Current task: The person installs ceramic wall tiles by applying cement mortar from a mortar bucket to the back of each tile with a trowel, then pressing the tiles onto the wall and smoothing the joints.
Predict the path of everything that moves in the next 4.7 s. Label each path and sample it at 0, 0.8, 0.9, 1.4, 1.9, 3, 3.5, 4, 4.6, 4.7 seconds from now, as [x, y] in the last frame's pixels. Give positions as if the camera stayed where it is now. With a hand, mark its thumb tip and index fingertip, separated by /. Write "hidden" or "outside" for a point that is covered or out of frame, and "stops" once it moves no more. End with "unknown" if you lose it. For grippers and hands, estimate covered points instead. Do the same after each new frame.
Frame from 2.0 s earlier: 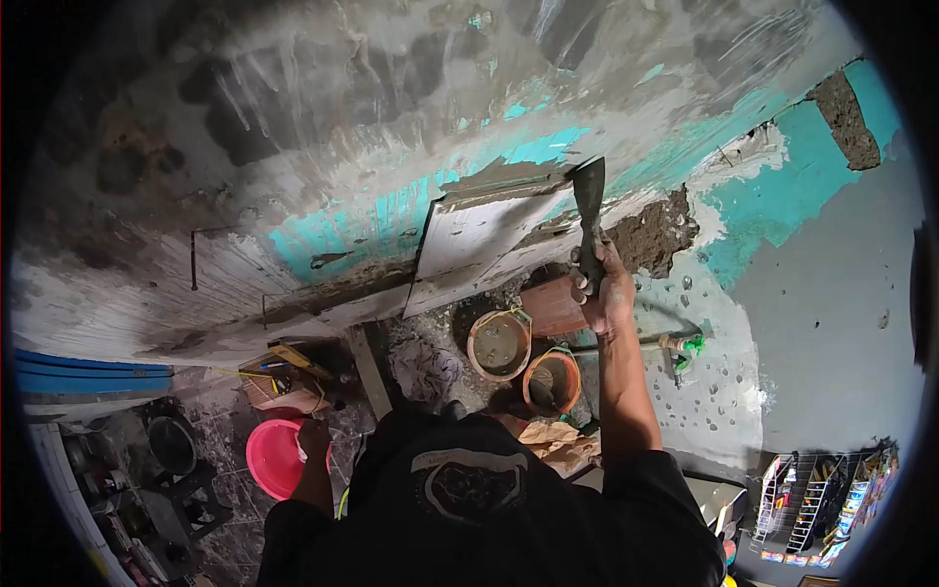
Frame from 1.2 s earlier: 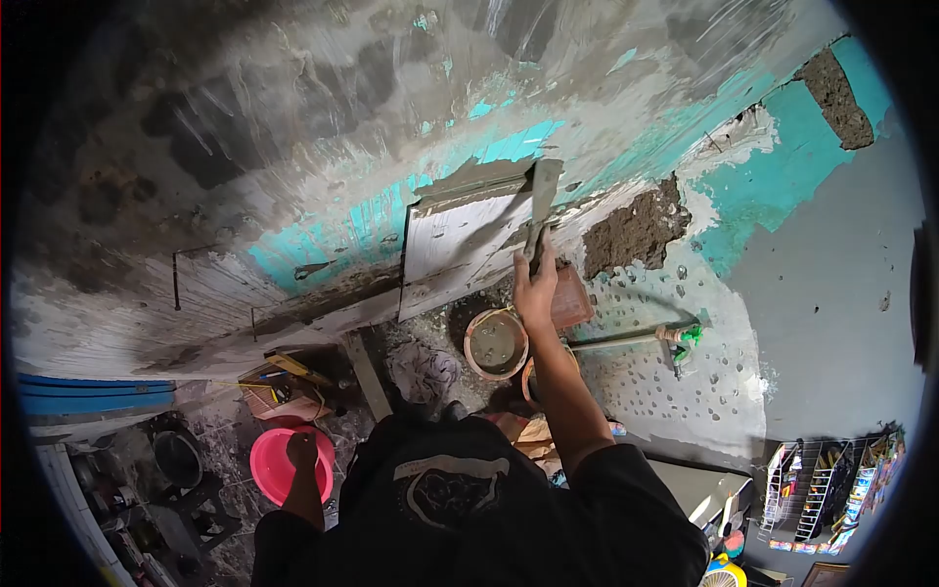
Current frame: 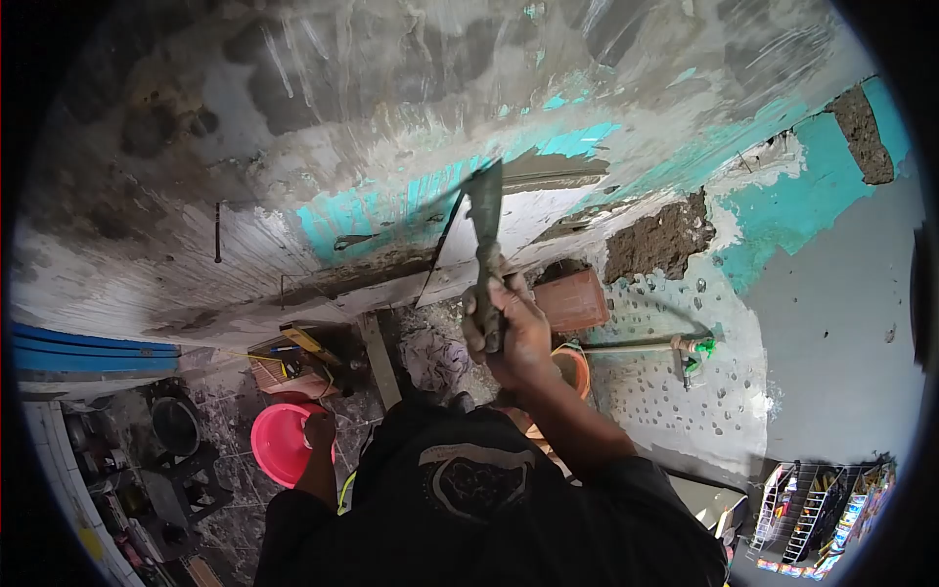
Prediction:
metal putty knife: [487, 247] [528, 263] [538, 254] [482, 263] [525, 235] [614, 219] [631, 238] [506, 264] [550, 311] [572, 295]
left hand: [331, 413]/[326, 416] [335, 430]/[330, 433] [339, 432]/[334, 436] [329, 418]/[325, 422] [328, 419]/[322, 422] [328, 412]/[323, 417] [329, 408]/[325, 412] [328, 400]/[324, 404] [322, 415]/[315, 419] [323, 410]/[316, 414]
right hand: [503, 283]/[491, 258] [510, 308]/[525, 279] [528, 298]/[536, 274] [499, 302]/[494, 278] [528, 286]/[546, 250] [622, 257]/[630, 236] [644, 265]/[644, 245] [518, 289]/[511, 275] [552, 348]/[545, 334] [572, 333]/[565, 316]

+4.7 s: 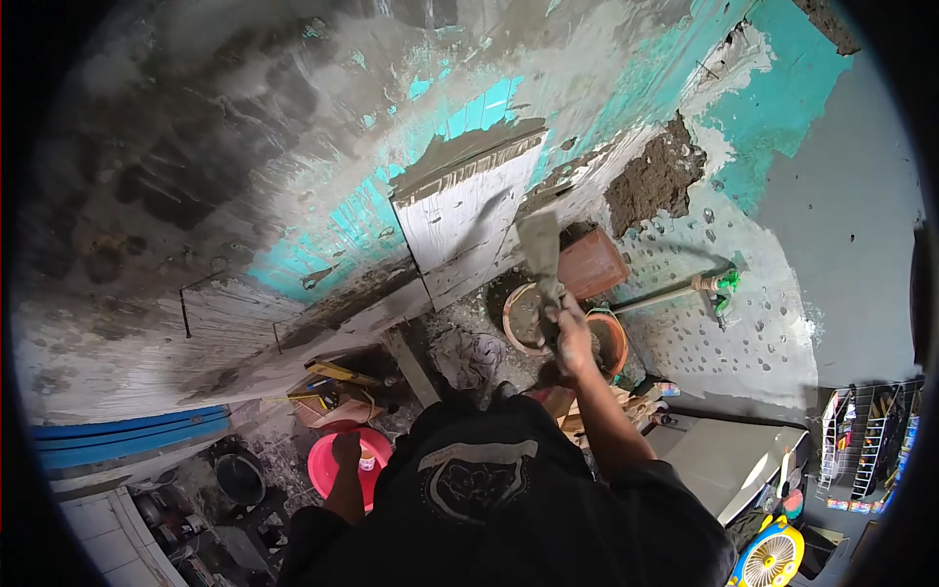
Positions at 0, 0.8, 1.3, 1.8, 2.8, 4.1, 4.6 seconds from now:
metal putty knife: [546, 269] [506, 221] [498, 327] [549, 362] [538, 336] stops
left hand: [357, 433]/[352, 438] [366, 441]/[361, 444] [352, 439]/[348, 443] [378, 421]/[371, 425] [464, 368]/[454, 357] [463, 349]/[459, 357] [477, 357]/[462, 352]
right hand: [552, 309]/[543, 292] [517, 251]/[502, 258] [503, 359]/[502, 348] [546, 365]/[544, 370] [518, 358]/[527, 357] [489, 355]/[488, 359] [484, 368]/[472, 368]

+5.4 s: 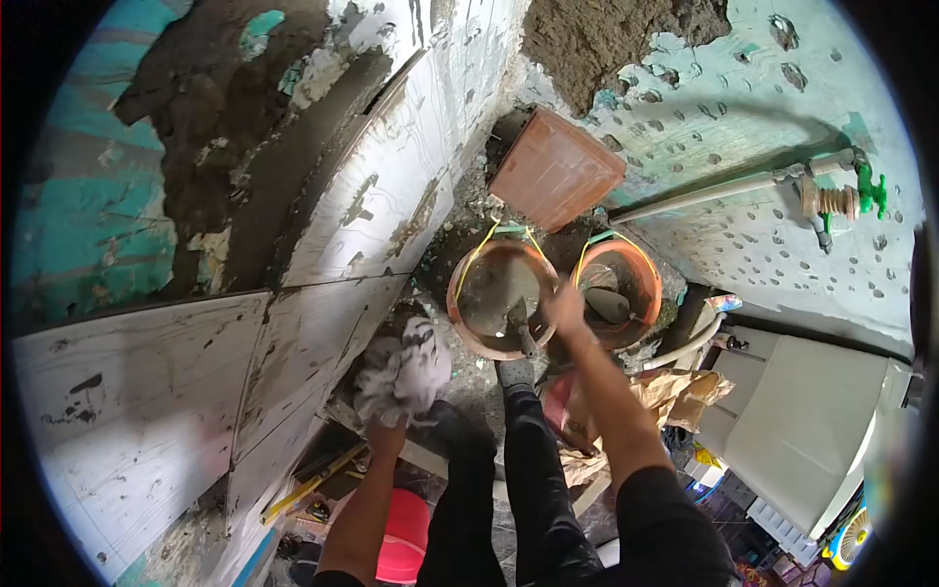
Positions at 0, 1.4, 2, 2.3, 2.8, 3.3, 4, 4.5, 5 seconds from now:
white ceramic tile with terracotta back: [556, 170] [542, 181] [581, 191] [612, 318] [510, 499] [418, 422] [380, 368] [383, 359] [382, 356]
left hand: [404, 418]/[380, 412] [417, 495]/[410, 497] [422, 492]/[413, 490] [443, 483]/[437, 476] [455, 543]/[478, 538] [411, 542]/[420, 535] [382, 430]/[362, 413] [359, 410]/[350, 403] [357, 406]/[339, 401]
right hand: [542, 288]/[546, 280] [562, 186]/[571, 180] [630, 203]/[648, 210] [697, 363]/[702, 357] [555, 539]/[562, 515] [421, 445]/[432, 426] [376, 383]/[398, 375] [504, 345]/[518, 334] [516, 341]/[531, 327]

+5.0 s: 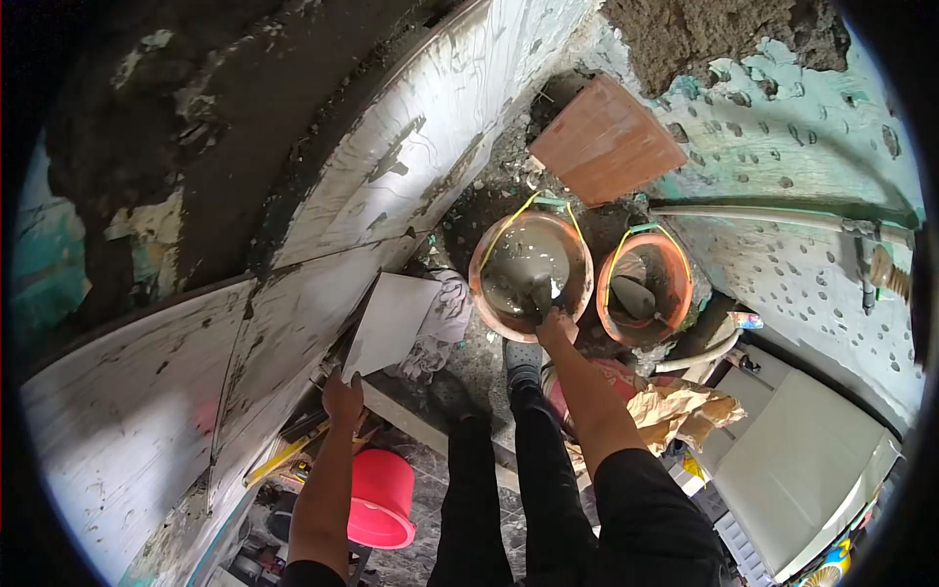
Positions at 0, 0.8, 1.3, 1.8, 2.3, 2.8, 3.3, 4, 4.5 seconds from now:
metal putty knife: [544, 298] [528, 257] [537, 273] [551, 301] [558, 183] [492, 105] [416, 126] [482, 146] [564, 304]
left hand: [356, 375]/[337, 367] [345, 374]/[330, 368] [349, 374]/[322, 363] [370, 412]/[334, 404] [407, 468]/[394, 465] [406, 484]/[395, 482] stops
right hand: [538, 323]/[556, 311] [528, 270]/[539, 265] [530, 279]/[545, 273] [552, 317]/[563, 305] [576, 315]/[590, 271] [380, 210]/[486, 99] [276, 189]/[425, 60] [421, 312]/[480, 174] [575, 340]/[584, 323]

